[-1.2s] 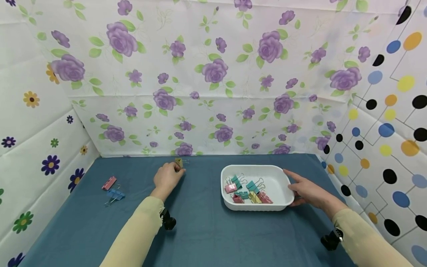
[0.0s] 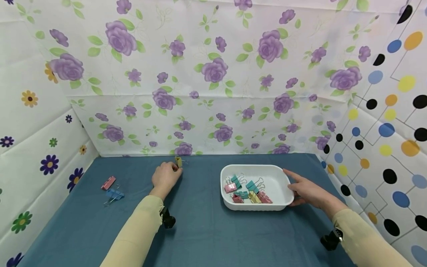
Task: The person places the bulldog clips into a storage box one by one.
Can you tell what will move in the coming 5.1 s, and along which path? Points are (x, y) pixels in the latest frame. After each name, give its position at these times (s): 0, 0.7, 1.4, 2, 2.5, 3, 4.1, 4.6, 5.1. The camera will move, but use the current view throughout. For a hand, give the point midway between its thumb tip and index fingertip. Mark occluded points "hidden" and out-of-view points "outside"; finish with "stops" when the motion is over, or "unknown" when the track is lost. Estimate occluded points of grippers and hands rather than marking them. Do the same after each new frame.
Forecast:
yellow bulldog clip: (179, 161) (179, 161) (179, 163) (178, 164) (179, 165) (179, 163) (184, 155) (188, 151) (193, 149)
left hand: (178, 169) (174, 169) (170, 169) (168, 169) (168, 168) (169, 166) (174, 157) (177, 154) (182, 152)

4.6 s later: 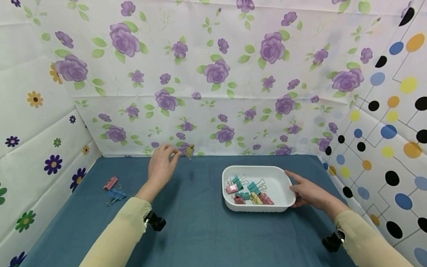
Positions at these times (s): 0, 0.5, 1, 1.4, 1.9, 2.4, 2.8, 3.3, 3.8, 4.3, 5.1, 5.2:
yellow bulldog clip: (190, 151) (195, 150) (205, 149) (215, 150) (226, 150) (236, 154) (244, 156) (252, 160) (258, 161) (263, 164) (265, 172) (266, 172)
left hand: (179, 154) (184, 152) (193, 151) (203, 151) (213, 151) (223, 153) (231, 155) (239, 158) (245, 159) (250, 162) (254, 168) (255, 169)

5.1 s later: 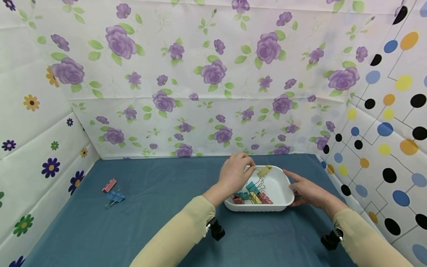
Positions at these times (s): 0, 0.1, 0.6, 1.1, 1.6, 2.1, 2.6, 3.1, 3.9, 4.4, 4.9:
yellow bulldog clip: (264, 171) (264, 172) (257, 190) stops
left hand: (252, 168) (253, 168) (254, 166) (250, 163) (243, 160) (232, 158) (215, 155) (202, 157) (179, 161) (164, 163) (147, 165)

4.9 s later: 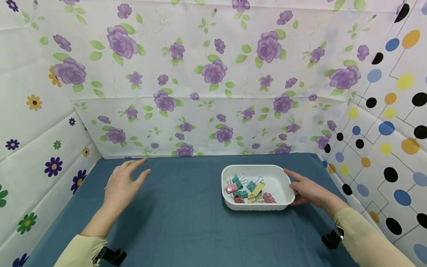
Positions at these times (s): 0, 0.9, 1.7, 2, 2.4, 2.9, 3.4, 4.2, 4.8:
left hand: (148, 164) (118, 173) (112, 188) (111, 194) (111, 198) (113, 201) (111, 204) (110, 203) (115, 198)

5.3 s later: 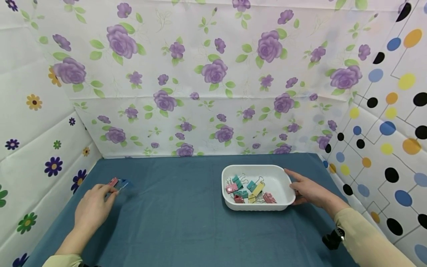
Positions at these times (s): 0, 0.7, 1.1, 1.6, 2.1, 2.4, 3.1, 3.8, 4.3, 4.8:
blue bulldog clip: (123, 184) (131, 174) (135, 170) (141, 164) (148, 162) (154, 161) (169, 159) (179, 158) (187, 157) (192, 156)
left hand: (119, 192) (123, 183) (126, 179) (132, 175) (140, 171) (146, 170) (159, 167) (168, 166) (176, 166) (181, 165)

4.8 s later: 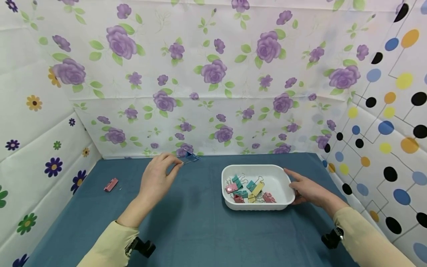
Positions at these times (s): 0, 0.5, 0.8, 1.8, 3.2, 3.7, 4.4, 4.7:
blue bulldog clip: (191, 156) (203, 156) (210, 155) (234, 156) (262, 167) (265, 170) (270, 173) (274, 189)
left hand: (181, 165) (192, 164) (198, 162) (221, 163) (247, 170) (250, 172) (254, 175) (257, 174)

